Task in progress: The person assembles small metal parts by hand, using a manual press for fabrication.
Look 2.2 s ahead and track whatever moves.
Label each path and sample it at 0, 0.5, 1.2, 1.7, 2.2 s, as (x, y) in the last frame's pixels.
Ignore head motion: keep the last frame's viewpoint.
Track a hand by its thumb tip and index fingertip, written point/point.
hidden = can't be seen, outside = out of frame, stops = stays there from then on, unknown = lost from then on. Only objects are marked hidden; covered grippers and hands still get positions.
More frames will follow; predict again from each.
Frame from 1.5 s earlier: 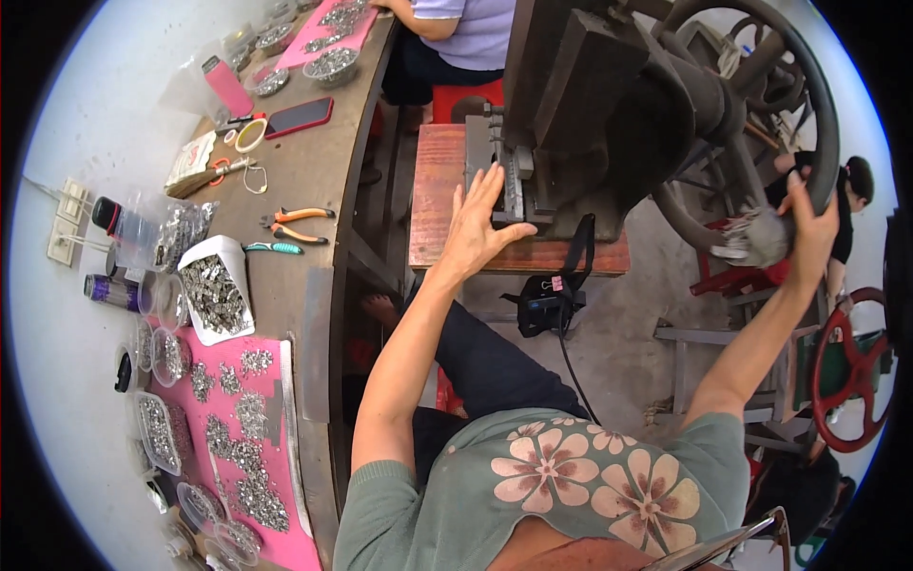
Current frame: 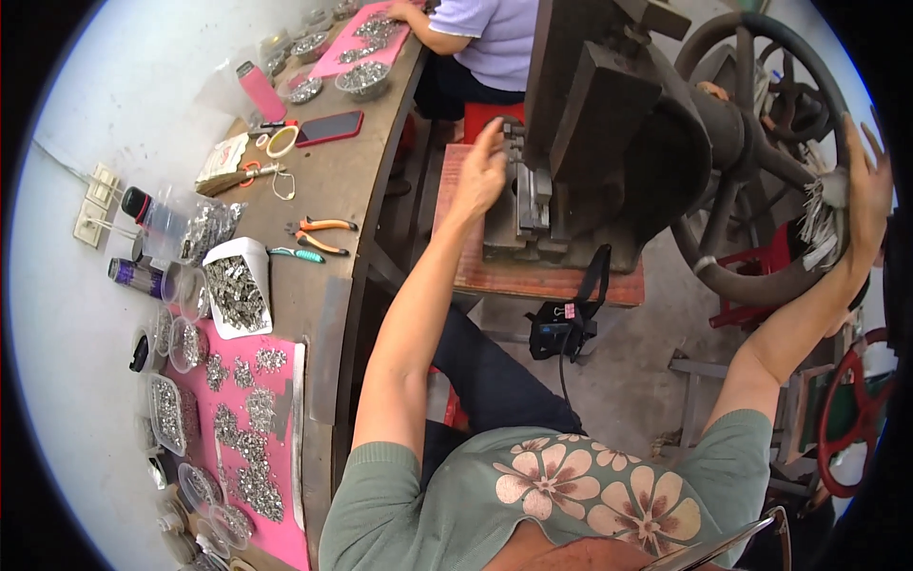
metal die jig bar: (532, 197) (534, 202) (444, 279) (324, 433) (309, 434)
black press handwheel: hidden (758, 153) (727, 257) stops
left hand: (511, 161)/(507, 124) (522, 186)/(524, 139) (438, 297)/(420, 280) (337, 448)/(316, 446) (318, 451)/(300, 445)

